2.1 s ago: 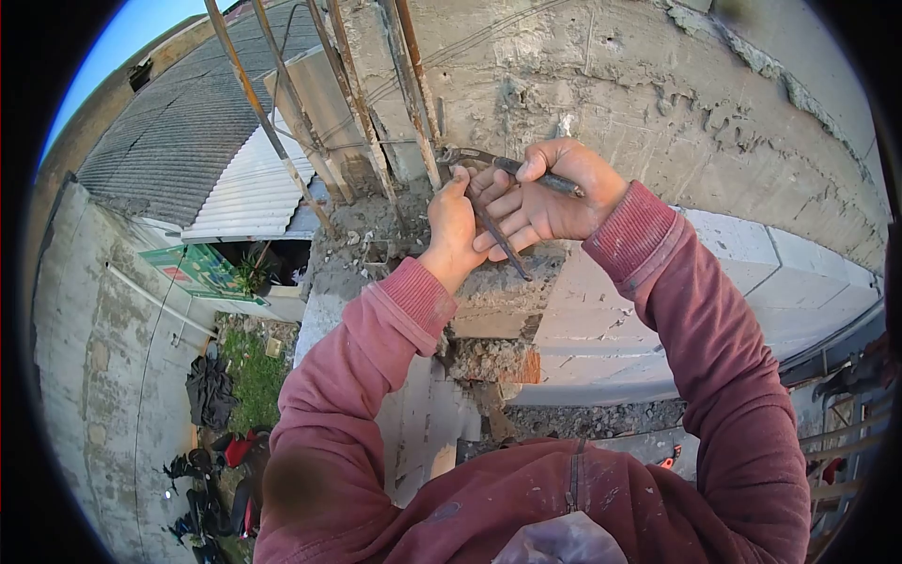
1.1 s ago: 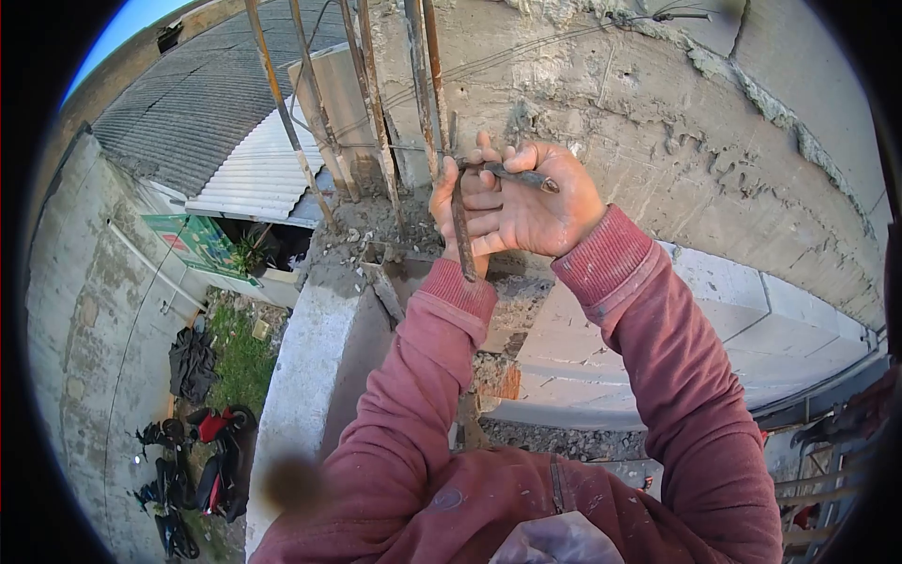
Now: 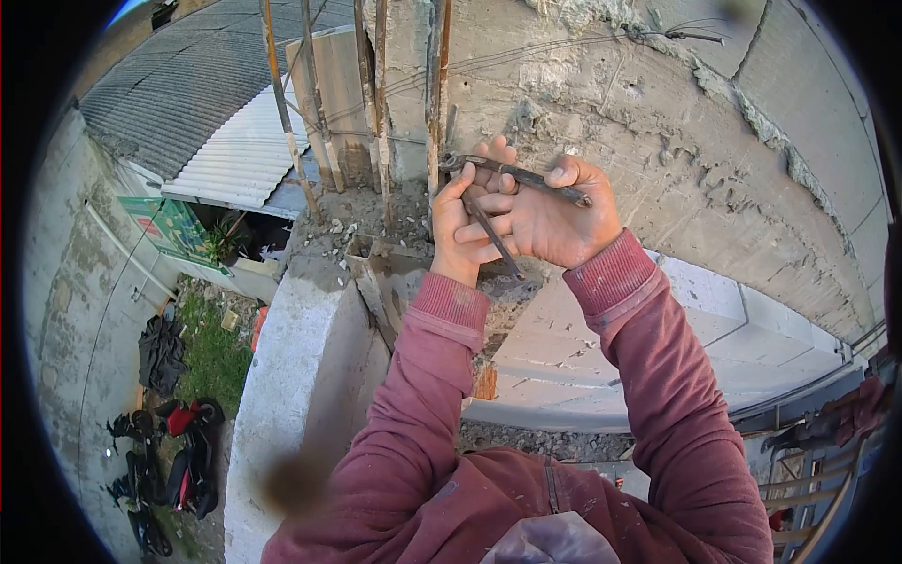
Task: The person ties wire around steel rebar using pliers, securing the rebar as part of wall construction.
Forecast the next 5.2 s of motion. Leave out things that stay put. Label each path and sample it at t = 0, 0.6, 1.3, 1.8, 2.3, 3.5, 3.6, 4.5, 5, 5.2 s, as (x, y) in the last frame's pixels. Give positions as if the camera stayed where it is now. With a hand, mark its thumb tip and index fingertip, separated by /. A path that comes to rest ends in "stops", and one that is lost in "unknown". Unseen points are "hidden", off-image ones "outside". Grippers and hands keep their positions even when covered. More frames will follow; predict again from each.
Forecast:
long-handled steel pincer pliers: (493, 193) (506, 190) (511, 195) (464, 239) (460, 244) (468, 234) (483, 242) (505, 270) (637, 398) (570, 313)
left hand: (464, 165)/(486, 147) (460, 144)/(487, 147) (485, 132)/(486, 166) (445, 257)/(462, 257) (369, 323)/(369, 307) (389, 240)/(360, 212) (392, 241)/(370, 219) (388, 250)/(373, 236) (387, 236)/(377, 229) (387, 239)/(377, 230)
right hand: (557, 172)/(510, 154) (563, 165)/(519, 171) (526, 212)/(521, 218) (445, 277)/(452, 285) (464, 264)/(451, 267) (458, 253)/(461, 259) (474, 266)/(481, 273) (495, 308)/(500, 309) (637, 427)/(632, 404) (589, 341)/(556, 311)

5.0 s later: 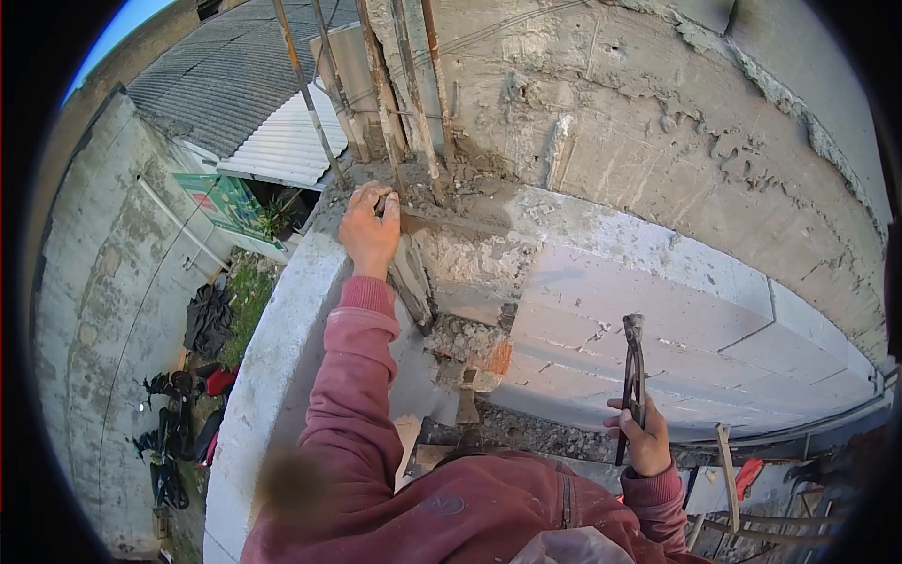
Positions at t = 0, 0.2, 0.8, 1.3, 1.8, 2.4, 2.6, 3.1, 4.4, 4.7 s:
long-handled steel pincer pliers: (633, 381) (546, 269) (471, 189) (472, 197) (488, 153) (474, 193) (467, 191) (460, 191) (491, 232) (463, 198)
right hand: (627, 413)/(628, 388) (558, 296)/(538, 269) (466, 178)/(457, 184) (460, 194)/(460, 210) (501, 201)/(514, 185) (459, 192)/(464, 204) (456, 216)/(472, 220) (452, 195)/(469, 205) (510, 223)/(481, 208) (470, 169)/(449, 178)

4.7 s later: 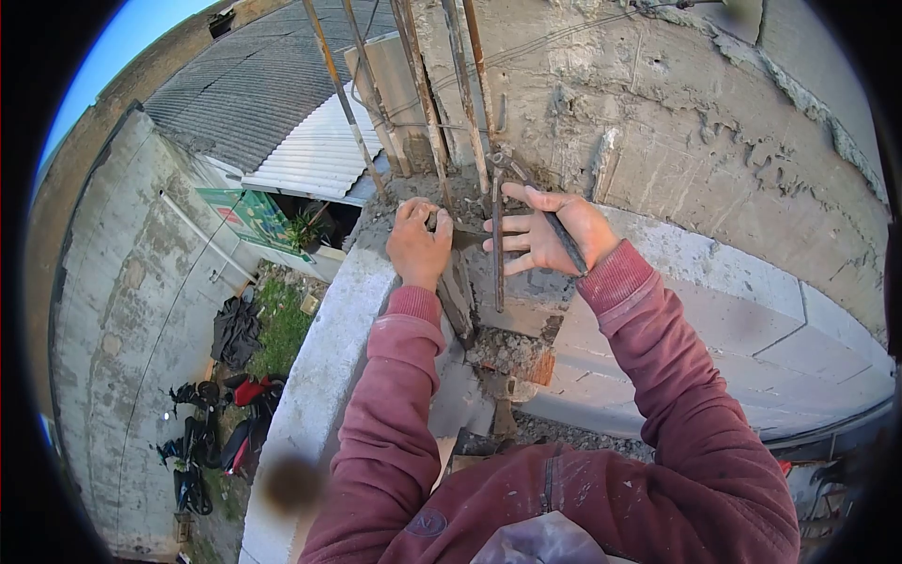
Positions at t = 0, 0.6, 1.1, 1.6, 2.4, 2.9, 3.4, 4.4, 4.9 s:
long-handled steel pincer pliers: (519, 214) (565, 231) (662, 237) stops
left hand: (441, 214)/(434, 213) (442, 215)/(436, 210) (495, 166)/(466, 147) (485, 152)/(478, 139) (504, 150)/(487, 129) (521, 149)/(487, 150) (475, 132)/(475, 128) (513, 174)/(472, 136) (525, 177)/(479, 140)
right hand: (528, 186)/(501, 193) (562, 218)/(538, 214) (671, 264)/(673, 225) (662, 262)/(675, 232) (661, 257)/(675, 230) stops

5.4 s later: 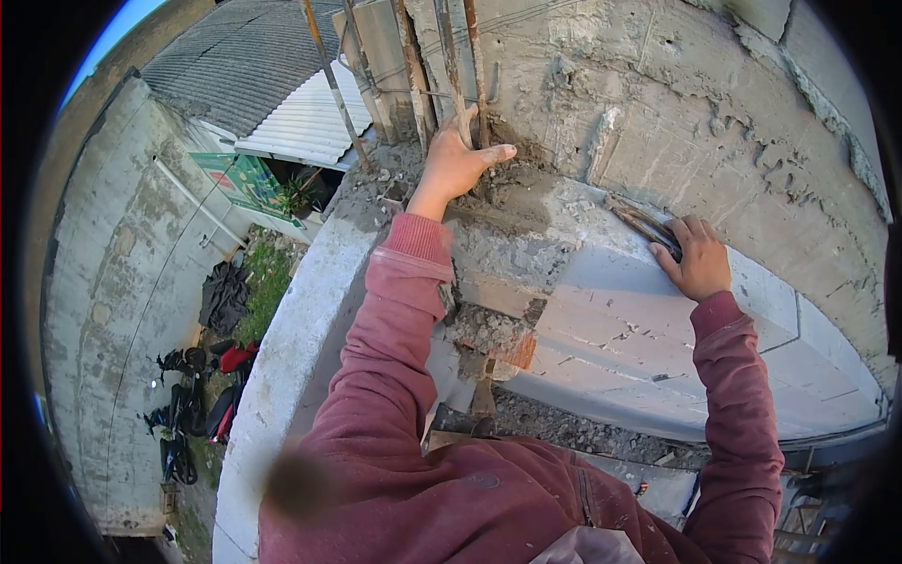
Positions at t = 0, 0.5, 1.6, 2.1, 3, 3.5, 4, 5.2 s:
long-handled steel pincer pliers: (651, 230) (650, 230) (507, 178) (516, 166) (528, 170) (531, 170) (522, 161) (504, 184)
left hand: (511, 151)/(468, 109) (492, 136)/(473, 109) (483, 153)/(462, 113) (497, 155)/(465, 112) (502, 154)/(465, 112) (498, 157)/(476, 108) (494, 153)/(477, 115) (482, 149)/(475, 110)
right hand: (657, 245)/(674, 227) (659, 247)/(676, 231) (514, 181)/(504, 161) (526, 162)/(513, 149) (515, 164)/(509, 152) (524, 165)/(517, 153) (514, 142)/(507, 140) (493, 205)/(500, 211)

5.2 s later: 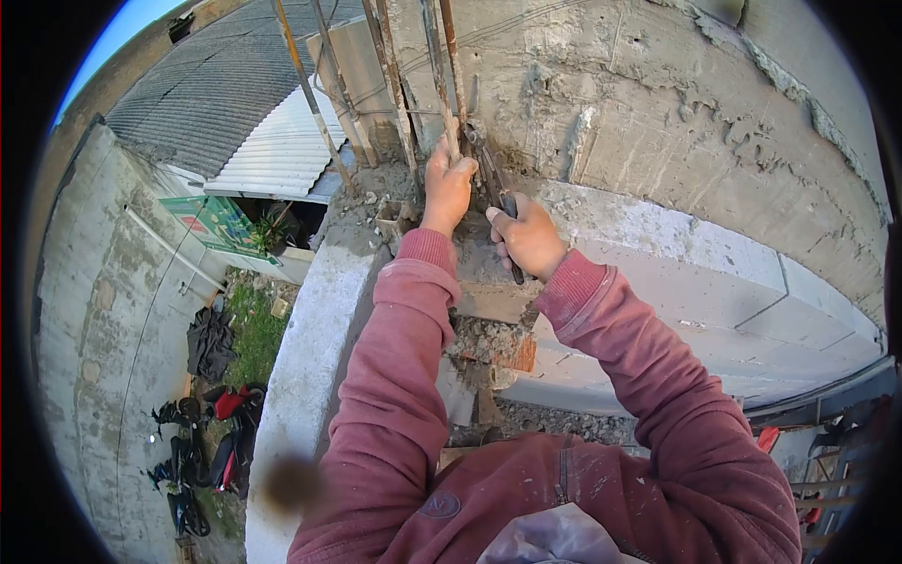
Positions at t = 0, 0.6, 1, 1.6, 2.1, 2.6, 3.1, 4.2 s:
long-handled steel pincer pliers: (496, 192) (515, 186) (694, 331) (510, 194) (514, 198) (515, 197) (507, 185) (660, 215)
left hand: (468, 161)/(456, 123) (472, 138)/(439, 117) (445, 133)/(450, 122) (439, 135)/(457, 120) (448, 141)/(437, 124) (422, 144)/(423, 130) (420, 140)/(432, 120) (414, 113)/(454, 120)
right hand: (488, 213)/(495, 218) (506, 212)/(508, 218) (686, 366)/(677, 346) (505, 182)/(493, 179) (496, 190)/(502, 200) (495, 218)/(508, 221) (490, 178)/(486, 182) (667, 236)/(666, 203)

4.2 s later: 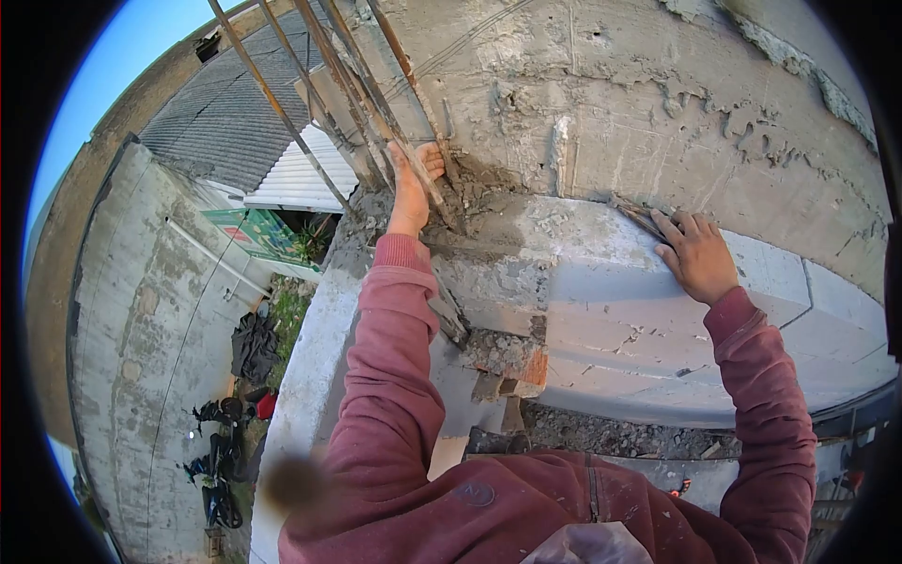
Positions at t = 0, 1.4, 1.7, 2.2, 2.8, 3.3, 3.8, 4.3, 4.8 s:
long-handled steel pincer pliers: (654, 226) (649, 223) (649, 225) (649, 229) (504, 235) (469, 219) (470, 205) (479, 210) (482, 203)
left hand: (387, 147)/(438, 144) (410, 142)/(432, 142) (396, 140)/(433, 144) (467, 171)/(439, 156) (455, 168)/(433, 153) (460, 161)/(435, 152) (464, 171)/(430, 147) (466, 179)/(416, 144) (433, 176)/(399, 154)
right hand: (662, 249)/(661, 212) (666, 244)/(663, 211) (663, 245)/(663, 210) (658, 253)/(672, 229) (508, 245)/(503, 226) (482, 212)/(471, 200) (475, 203)/(465, 189) (466, 200)/(466, 209) (469, 192)/(470, 192)

